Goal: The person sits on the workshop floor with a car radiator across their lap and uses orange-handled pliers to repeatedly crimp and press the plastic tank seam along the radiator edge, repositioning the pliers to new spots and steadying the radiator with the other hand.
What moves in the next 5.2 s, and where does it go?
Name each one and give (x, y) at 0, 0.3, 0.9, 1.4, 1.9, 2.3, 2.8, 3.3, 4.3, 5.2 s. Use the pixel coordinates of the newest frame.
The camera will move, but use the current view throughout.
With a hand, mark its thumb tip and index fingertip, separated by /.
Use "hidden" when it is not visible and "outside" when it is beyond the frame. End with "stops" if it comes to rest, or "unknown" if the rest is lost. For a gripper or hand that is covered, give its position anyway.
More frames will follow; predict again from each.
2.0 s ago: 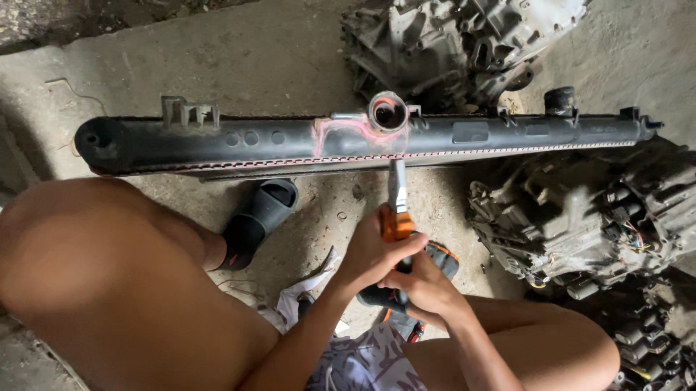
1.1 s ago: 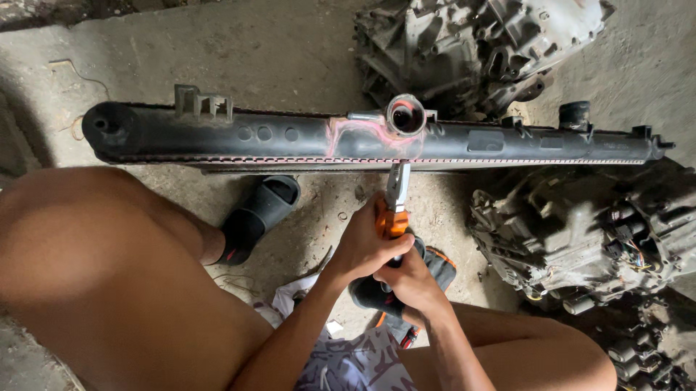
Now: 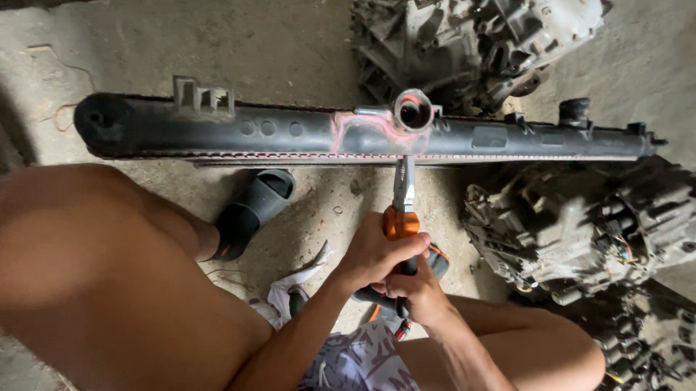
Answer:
orange-handled pliers: (402, 220) (404, 220) (392, 235) (379, 221) (383, 220) (388, 221) (390, 223) (392, 222) (404, 224) (395, 223)
left hand: (424, 239)/(418, 245) (428, 241)/(422, 251) (403, 250)/(404, 232) (401, 238)/(397, 227) (405, 237)/(400, 222) (409, 237)/(402, 224) (413, 239)/(408, 234) (416, 239)/(412, 226) (428, 240)/(416, 249) (418, 240)/(415, 228)
right hand: (391, 288)/(382, 276) (398, 290)/(390, 280) (370, 261)/(367, 248) (358, 268)/(362, 254) (364, 269)/(371, 256) (369, 276)/(379, 258) (370, 279)/(380, 246) (372, 282)/(385, 247) (433, 248)/(399, 238) (381, 279)/(390, 254)

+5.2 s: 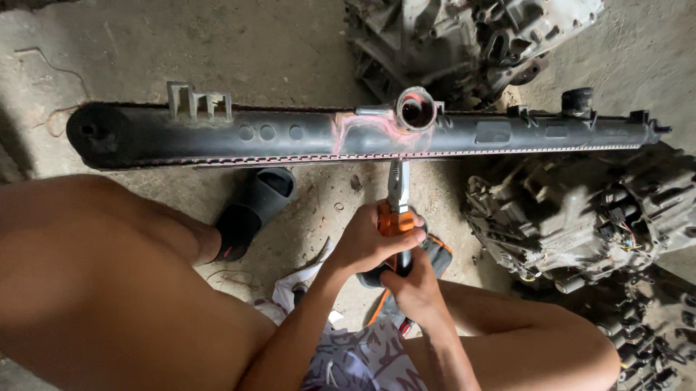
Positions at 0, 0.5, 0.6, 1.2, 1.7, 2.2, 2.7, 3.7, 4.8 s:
orange-handled pliers: (397, 219) (387, 214) (387, 216) (395, 220) (402, 223) (386, 220) (380, 217) (374, 220) (363, 230)
left hand: (420, 236)/(417, 224) (408, 233)/(407, 217) (408, 234)/(407, 219) (416, 244)/(418, 239) (427, 242)/(422, 245) (406, 242)/(409, 220) (397, 238)/(403, 218) (395, 237)/(399, 222) (393, 249)/(372, 227)
right hand: (384, 275)/(392, 250) (368, 269)/(373, 249) (365, 267)/(371, 247) (375, 281)/(375, 260) (394, 298)/(384, 273) (371, 279)/(372, 261) (362, 272)/(363, 253) (359, 274)/(361, 246) (341, 264)/(340, 241)

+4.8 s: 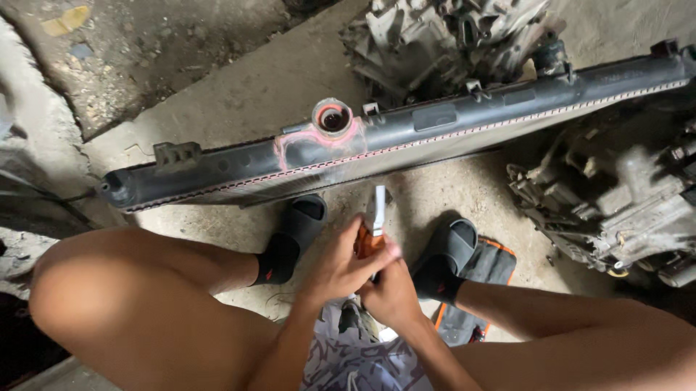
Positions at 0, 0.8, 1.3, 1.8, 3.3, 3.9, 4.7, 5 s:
orange-handled pliers: (372, 239) (365, 225) (390, 244) (391, 214) (381, 211) (389, 215) (390, 206) (389, 202)
left hand: (394, 252)/(378, 235) (385, 225)/(377, 211) (399, 245)/(377, 206) (346, 174)/(344, 84) (342, 174)/(354, 119) (339, 174)/(350, 122) (337, 173)/(347, 121) (337, 172)/(344, 119)
right hand: (362, 275)/(357, 254) (360, 271)/(361, 230) (378, 256)/(376, 248) (370, 200)/(375, 207) (362, 204)/(372, 203) (367, 198)/(374, 197) (373, 194)/(377, 195) (369, 186)/(370, 192)

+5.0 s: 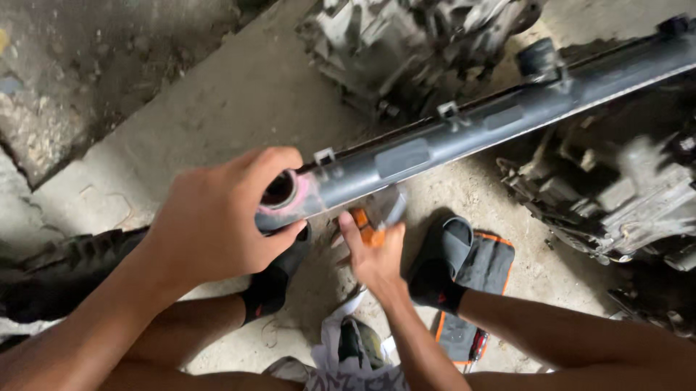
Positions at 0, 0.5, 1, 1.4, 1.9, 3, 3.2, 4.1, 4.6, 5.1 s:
orange-handled pliers: (371, 228) (370, 243) (367, 280) (361, 286) (348, 240) (353, 257) (350, 253) (358, 252) (365, 252) (370, 250)
car radiator with black plastic tank: (296, 201) (299, 197) (308, 195) (308, 197) (308, 193) (299, 195) (299, 195) (301, 199) (300, 197) (295, 200)
left hand: (300, 225)/(298, 165) (301, 224)/(299, 149) (293, 229)/(254, 189) (294, 231)/(251, 205) (291, 227)/(251, 197) (292, 229)/(250, 205) (292, 232)/(252, 207) (293, 230)/(254, 204) (290, 228)/(250, 208) (287, 229)/(250, 205)
right hand: (346, 215)/(348, 219) (342, 235)/(341, 237) (338, 271)/(342, 260) (330, 281)/(336, 269) (328, 240)/(333, 236) (327, 240)/(327, 234) (325, 245)/(325, 240) (331, 244)/(332, 232) (335, 231)/(336, 230) (341, 232)/(342, 229)

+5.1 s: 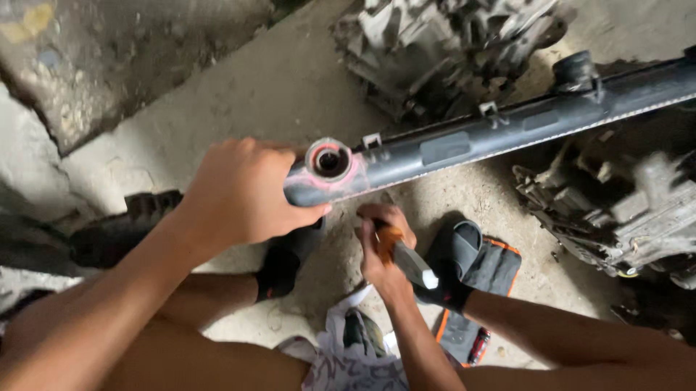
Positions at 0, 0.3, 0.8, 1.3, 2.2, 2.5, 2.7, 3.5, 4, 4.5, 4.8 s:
orange-handled pliers: (388, 241) (390, 241) (381, 247) (394, 263) (397, 240) (397, 242) (398, 242) (398, 244) (412, 248) (402, 244) (383, 266)
left hand: (321, 208)/(289, 182) (321, 206)/(289, 182) (323, 207)/(290, 182) (359, 243)/(325, 250) (402, 253)/(385, 234) (404, 253)/(388, 233) (402, 253)/(387, 232) (411, 274)/(394, 246) (424, 276)/(413, 251) (414, 264)/(391, 241) (392, 285)/(379, 264)
right hand: (362, 222)/(363, 219) (357, 227)/(357, 224) (355, 237)/(361, 241) (394, 314)/(399, 279) (390, 287)/(387, 264) (391, 286)/(385, 262) (390, 283)/(385, 260) (388, 281)/(382, 258) (405, 300)/(400, 272) (382, 290)/(385, 253) (374, 309)/(382, 282)

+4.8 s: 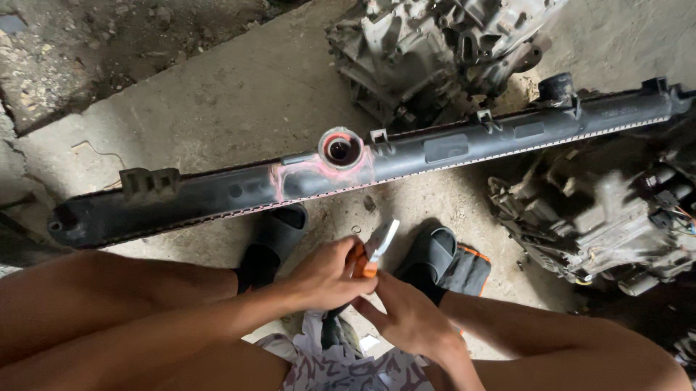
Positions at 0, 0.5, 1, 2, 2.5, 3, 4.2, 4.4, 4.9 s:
orange-handled pliers: (367, 266) (349, 280) (365, 286) (386, 272) (401, 289) hidden (276, 219) (262, 200) (274, 187)
car radiator with black plastic tank: (334, 175) (334, 175) (334, 175) (334, 175) (334, 175) (334, 175) (334, 175) (334, 175) (353, 163)
left hand: (375, 285)/(362, 264) (355, 300)/(344, 277) (364, 310)/(351, 282) (395, 304)/(371, 277) (399, 340)/(376, 295) (322, 334)/(315, 311) (272, 240)/(275, 182) (266, 223)/(260, 169) (287, 217)/(287, 160)
right hand: (356, 308)/(363, 282) (389, 349)/(374, 321) (453, 289)/(459, 271) (521, 279)/(521, 310) (502, 289)/(481, 298) (457, 306)/(445, 281) (401, 231)/(429, 118) (385, 198)/(409, 102) (434, 149)/(475, 132)

